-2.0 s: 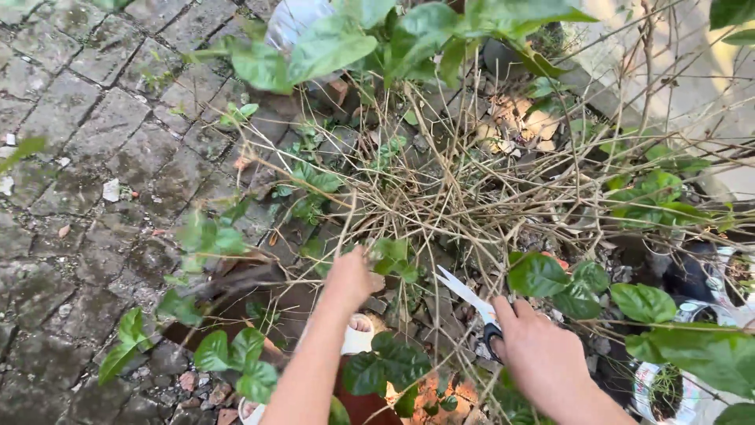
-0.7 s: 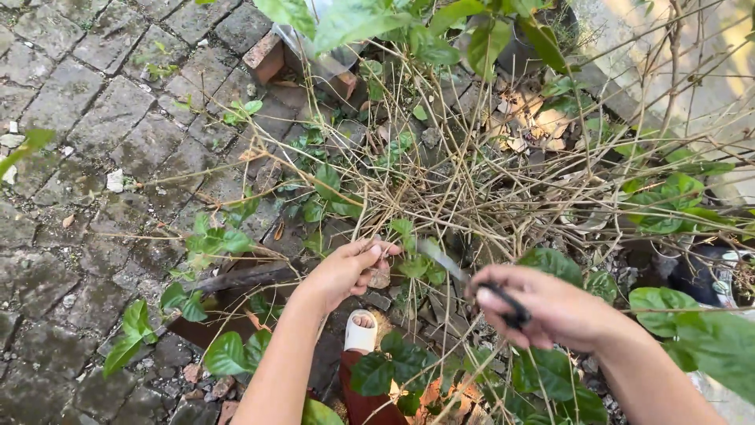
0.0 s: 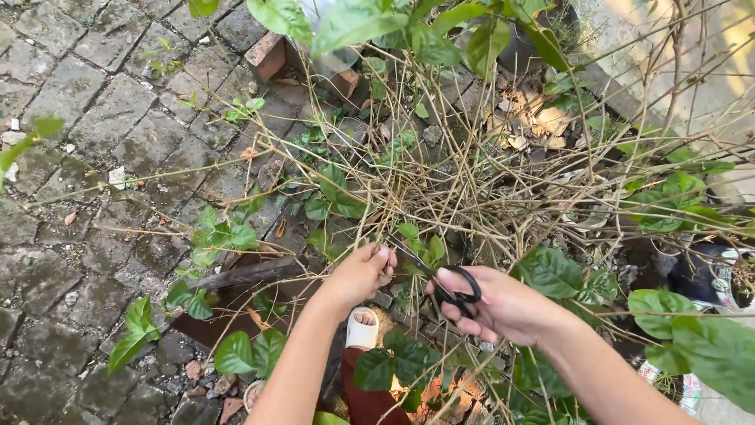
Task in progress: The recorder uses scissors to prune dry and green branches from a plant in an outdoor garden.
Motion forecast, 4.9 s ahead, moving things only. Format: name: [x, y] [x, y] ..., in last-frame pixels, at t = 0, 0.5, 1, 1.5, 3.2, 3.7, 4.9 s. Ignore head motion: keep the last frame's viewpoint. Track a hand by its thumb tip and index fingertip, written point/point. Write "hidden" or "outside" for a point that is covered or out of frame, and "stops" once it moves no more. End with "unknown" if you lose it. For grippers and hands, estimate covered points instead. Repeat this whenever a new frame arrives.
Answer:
black-handled scissors: [436, 279] [432, 289] [418, 313] [426, 351] [507, 371] outside hidden
thin forked dry twig: [380, 242] [389, 250] [346, 203] [263, 251] hidden [257, 310] hidden
left hand: [388, 252]/[394, 267] [399, 261]/[403, 274] [356, 250]/[369, 269] [273, 321]/[290, 349] unknown
right hand: [445, 270]/[432, 292] [429, 297]/[429, 308] [413, 331]/[416, 324] [426, 378]/[421, 359] [488, 398]/[495, 340] outside unknown

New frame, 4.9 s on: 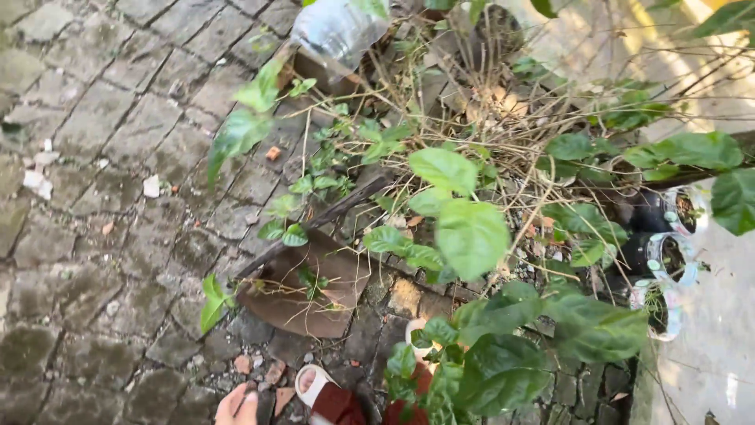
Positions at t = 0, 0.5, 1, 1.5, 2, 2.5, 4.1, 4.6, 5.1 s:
black-handled scissors: hidden hidden hidden [570, 195] [525, 178] [519, 172] [603, 219] [628, 226] [641, 239]
dry twig with yellowish leaf: hidden hidden hidden [450, 141] [452, 158] [461, 172] hidden hidden [257, 418]
left hand: [254, 386]/[242, 378] [292, 362]/[292, 337] [494, 211]/[491, 177] [453, 164]/[449, 157] [462, 170]/[457, 165] [463, 174]/[457, 169] unknown

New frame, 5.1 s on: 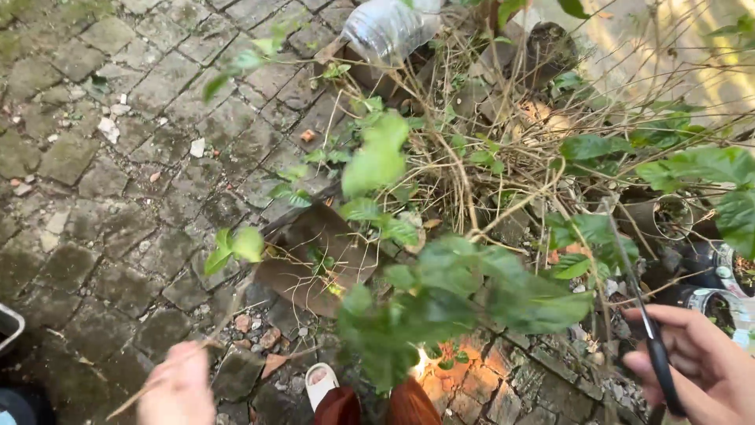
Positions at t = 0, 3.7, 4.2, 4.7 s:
black-handled scissors: [646, 325] hidden hidden [496, 188]
right hand: [635, 368]/[641, 323] [512, 207]/[514, 199] [485, 201]/[491, 194] [484, 211]/[500, 196]

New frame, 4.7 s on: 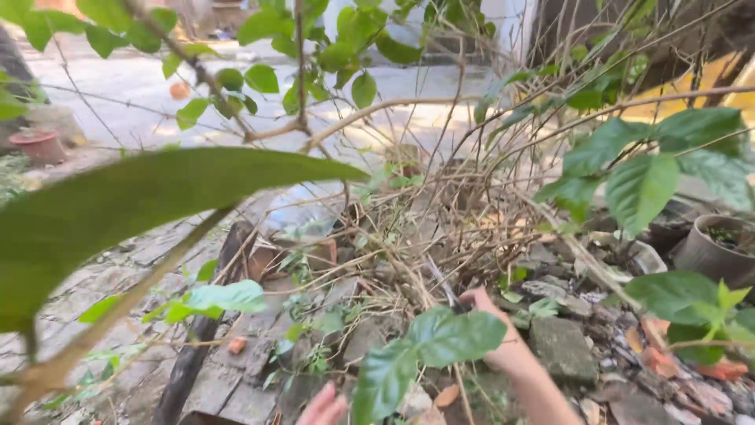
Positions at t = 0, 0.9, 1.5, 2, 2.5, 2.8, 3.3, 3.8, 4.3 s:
black-handled scissors: [448, 293] [444, 297] [427, 301] [407, 300] [412, 299] [407, 276] [408, 274] stops
long curved dry branch: hidden [402, 223] [398, 224] [405, 233] [405, 233] [409, 236] [413, 233] stops
left hand: [341, 405]/[345, 378] [408, 235]/[404, 228] [399, 230]/[393, 230] [408, 237]/[406, 240] [409, 236]/[406, 240] [411, 237]/[409, 238] [415, 237]/[414, 239] [416, 236]/[416, 238] [420, 234]/[420, 234]
right hand: [455, 331]/[461, 302] [449, 316]/[452, 296] [432, 320]/[439, 304] [410, 314]/[424, 296] [418, 305]/[425, 299] [425, 294]/[425, 295] [424, 298]/[430, 303] [434, 291]/[438, 293] [433, 291]/[436, 292]

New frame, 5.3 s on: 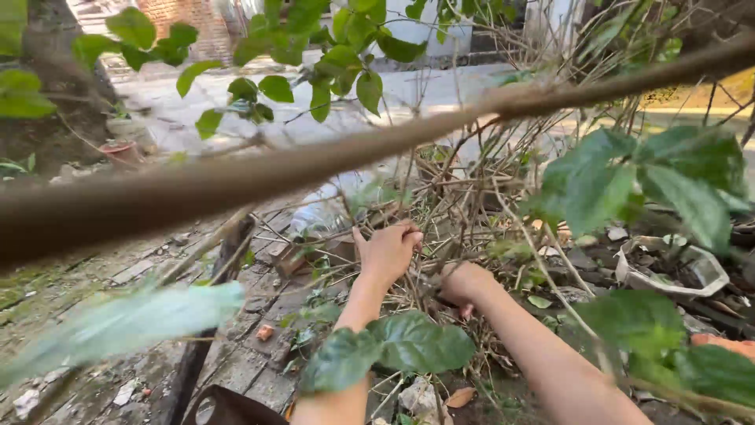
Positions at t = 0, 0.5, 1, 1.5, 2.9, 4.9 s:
black-handled scissors: [442, 305] [462, 326] [518, 357] [522, 374] [647, 344] outside
long curved dry branch: [415, 233] [397, 244] [367, 261] [333, 329] outside outside
left hand: [416, 231]/[419, 236] [417, 213]/[406, 219] [349, 277]/[358, 287] [322, 361]/[337, 370] outside outside
right hand: [441, 298]/[453, 298] [463, 351]/[478, 329] [496, 386]/[526, 375] [496, 407]/[535, 384] [619, 383]/[643, 346] outside

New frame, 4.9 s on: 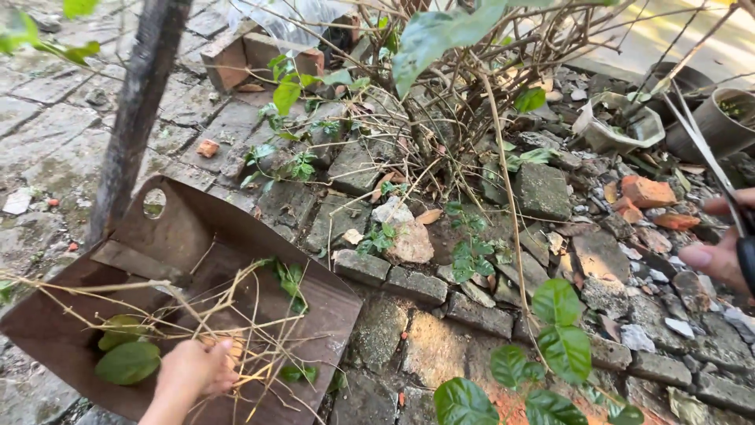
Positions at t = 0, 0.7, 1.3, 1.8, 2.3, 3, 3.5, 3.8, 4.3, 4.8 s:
black-handled scissors: [731, 201] [717, 260] [624, 250] [593, 241] [576, 248] [575, 247] [560, 250] [563, 253] [560, 256] [558, 260]
long curved dry branch: [224, 307] [196, 312] hidden hidden hidden hidden hidden hidden hidden hidden
small green leafy sprig: hidden hidden hidden hidden hidden [440, 155] [413, 195] [414, 209] stops
left hand: [229, 344]/[226, 363] [276, 333]/[277, 328] [388, 241]/[392, 234] [412, 152]/[412, 119] [407, 147]/[412, 113] [392, 165]/[389, 175] [391, 194]/[391, 194] [387, 177]/[386, 169] [415, 159]/[415, 165] [335, 140]/[321, 131]
right hand: [687, 255]/[715, 223] [667, 286]/[690, 247] [630, 279]/[636, 252] [582, 266]/[594, 250] [565, 276]/[575, 256] [567, 275]/[579, 259] [554, 270]/[563, 260] [555, 274]/[566, 264] [552, 277]/[564, 270] [551, 282]/[564, 273]

